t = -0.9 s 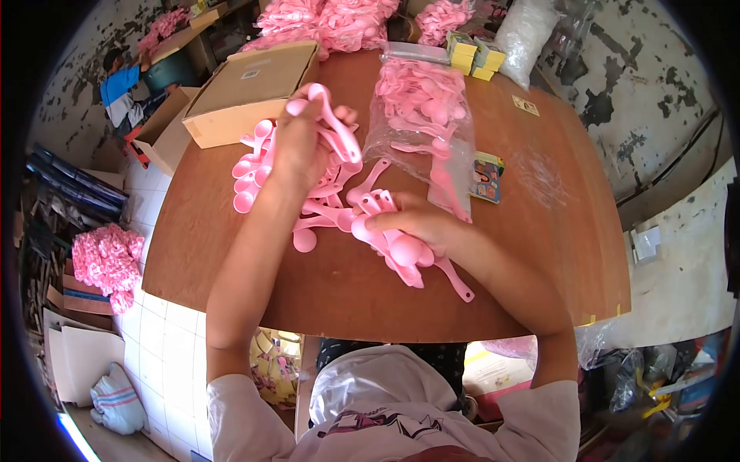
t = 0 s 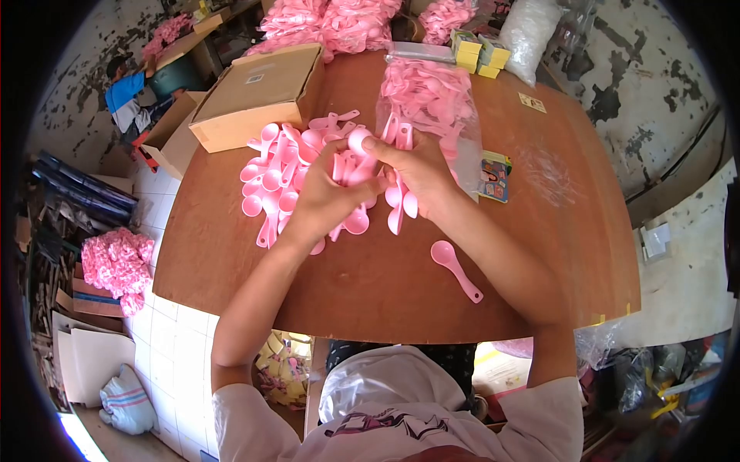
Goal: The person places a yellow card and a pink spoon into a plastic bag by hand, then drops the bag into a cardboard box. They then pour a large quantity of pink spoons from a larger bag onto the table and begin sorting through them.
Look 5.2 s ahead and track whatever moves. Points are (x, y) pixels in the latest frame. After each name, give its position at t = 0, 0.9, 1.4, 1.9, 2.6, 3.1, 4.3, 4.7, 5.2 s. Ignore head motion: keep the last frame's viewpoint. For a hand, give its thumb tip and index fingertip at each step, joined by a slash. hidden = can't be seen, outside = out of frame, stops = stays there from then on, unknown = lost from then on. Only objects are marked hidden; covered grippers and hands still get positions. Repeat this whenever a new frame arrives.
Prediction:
bunch of pink spoons: (399, 185) (338, 149) (437, 195) (452, 175) (479, 211) (450, 182) hidden hidden hidden
pink plastic spoon: (373, 186) (373, 186) (373, 186) (373, 186) (381, 176) (387, 168) hidden hidden hidden
pink plastic spoon: (429, 149) (429, 149) (429, 149) (429, 149) (445, 148) hidden hidden hidden hidden
left hand: (384, 182)/(362, 145) (274, 155)/(250, 141) (274, 148)/(244, 139) (268, 148)/(244, 142) (419, 165)/(423, 156) (374, 168)/(380, 151) (306, 159)/(299, 133) stops
right hand: (370, 129)/(377, 133) (338, 161)/(343, 155) (398, 151)/(399, 156) (458, 185)/(459, 168) (471, 164)/(466, 161) (443, 136)/(425, 127) (422, 116)/(420, 74) (429, 126)/(414, 85) (427, 115)/(410, 78)

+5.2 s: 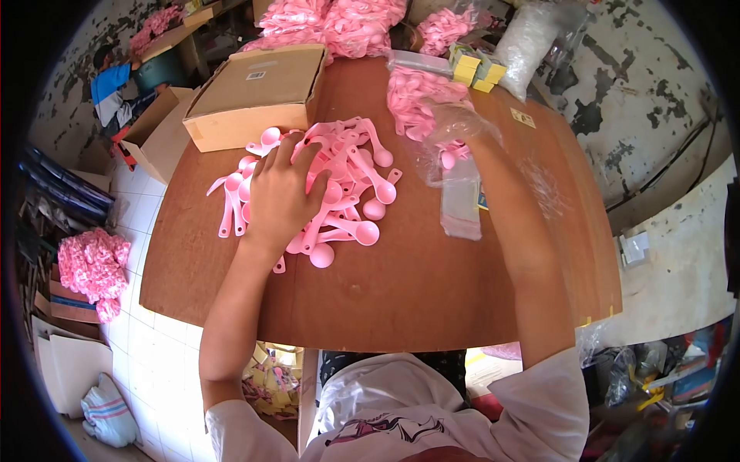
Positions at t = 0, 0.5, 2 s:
large clear bag of pink spoons: (432, 113) (431, 113) (457, 135)
handful of pink spoons: hidden (434, 125) (490, 210)
left hand: (322, 170)/(318, 141) (321, 174)/(317, 144) (483, 235)/(483, 197)
right hand: (428, 127)/(416, 89) (426, 144)/(416, 109) (498, 193)/(492, 179)

